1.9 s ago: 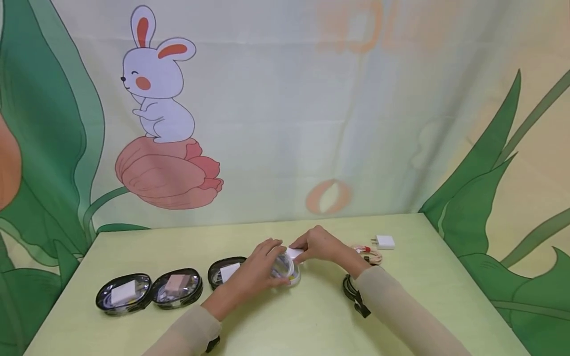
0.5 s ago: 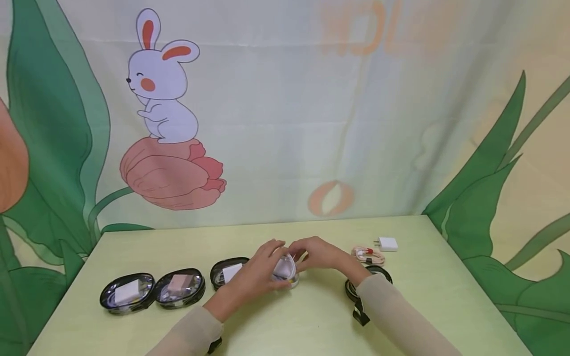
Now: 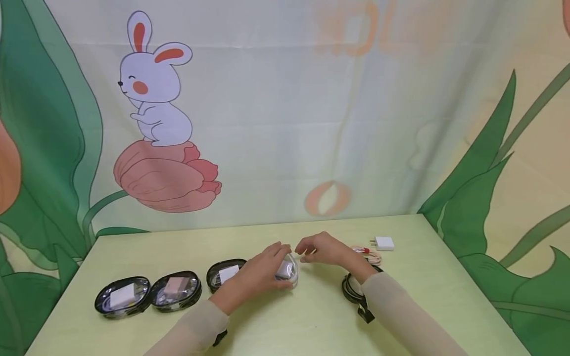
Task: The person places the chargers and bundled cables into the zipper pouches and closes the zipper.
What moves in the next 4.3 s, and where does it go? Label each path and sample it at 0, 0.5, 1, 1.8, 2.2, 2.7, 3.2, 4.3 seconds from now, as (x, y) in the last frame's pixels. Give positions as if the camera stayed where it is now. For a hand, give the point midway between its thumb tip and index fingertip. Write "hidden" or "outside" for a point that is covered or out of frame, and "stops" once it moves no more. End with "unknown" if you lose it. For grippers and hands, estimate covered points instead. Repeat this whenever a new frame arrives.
right hand: (292, 249) (295, 248) (297, 257) (291, 271) (292, 264) (299, 261) (300, 255) (294, 265)

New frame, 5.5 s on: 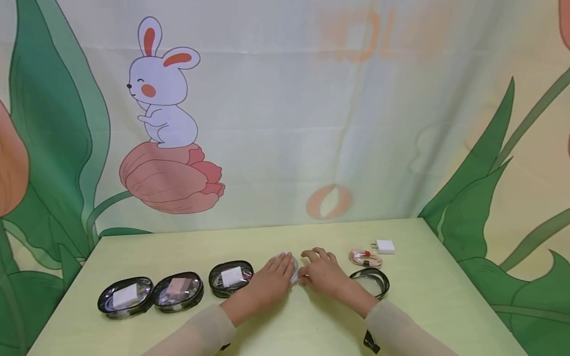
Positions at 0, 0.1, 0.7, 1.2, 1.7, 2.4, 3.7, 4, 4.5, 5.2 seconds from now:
clear pouch with black zipper: (368, 284) (368, 284) (368, 284) (368, 284) (368, 284) (368, 284) (368, 284) (367, 286) (359, 286) (354, 287)
left hand: (285, 261) (285, 262) (284, 269) (286, 260) (287, 264) (283, 261) (333, 271) (341, 273) (340, 281) (351, 278)
right hand: (293, 267) (294, 266) (297, 258) (294, 266) (291, 256) (290, 251) (344, 241) (352, 244) (358, 246) (357, 249)

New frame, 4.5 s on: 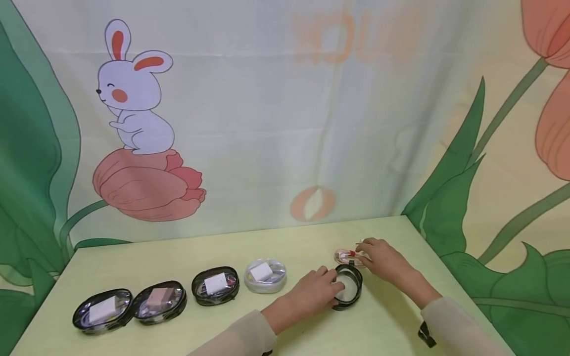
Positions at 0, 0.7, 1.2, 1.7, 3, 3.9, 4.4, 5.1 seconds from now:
clear pouch with black zipper: (344, 287) (339, 288) (336, 287) (335, 287) (334, 284) (334, 284) (334, 283) (333, 279)
bundled pink cable: (350, 257) (350, 257) (350, 257) (349, 257) (347, 257) (346, 257) (348, 255) (346, 275)
left hand: (326, 282) (337, 279) (335, 276) (334, 276) (331, 275) (332, 272) (331, 271) (329, 267)
right hand: (343, 246) (343, 249) (339, 247) (337, 250) (334, 250) (338, 255) (335, 251) (336, 270)

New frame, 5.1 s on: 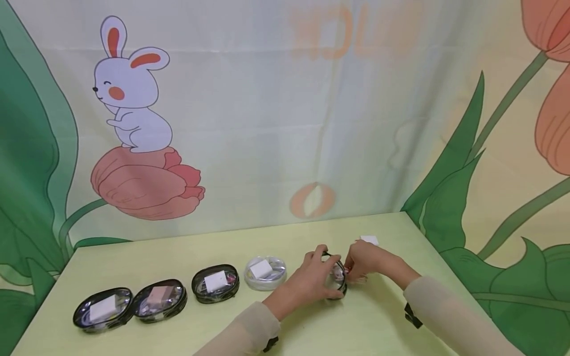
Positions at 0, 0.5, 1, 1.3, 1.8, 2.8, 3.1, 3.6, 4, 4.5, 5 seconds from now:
bundled pink cable: (346, 272) (342, 273) (334, 274) stops
white charger: (370, 240) (370, 240) (370, 240) (370, 240) (369, 241) (369, 241) (369, 241) (370, 240) (372, 239) (363, 241) (354, 246)
right hand: (336, 267) (336, 261) (323, 254) (316, 256) (330, 237) (349, 235) (349, 235) (350, 234) (351, 234) (345, 237) (338, 241)

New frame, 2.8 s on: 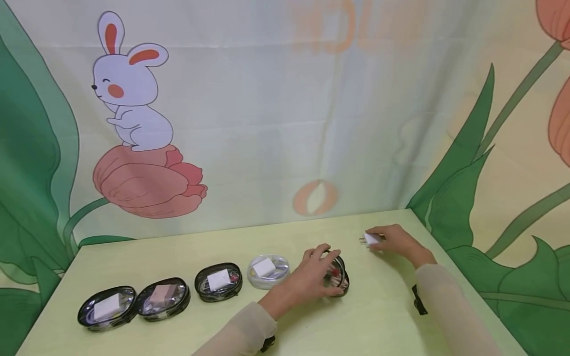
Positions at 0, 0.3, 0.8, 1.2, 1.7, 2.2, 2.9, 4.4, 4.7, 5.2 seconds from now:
white charger: (373, 239) (373, 239) (374, 238) (376, 238) (367, 240) (358, 245) (346, 255) (334, 272) (337, 271) (342, 264)
right hand: (353, 233) (352, 233) (354, 232) (355, 232) (349, 235) (342, 240) (330, 249) (336, 248) (340, 254) (333, 269)

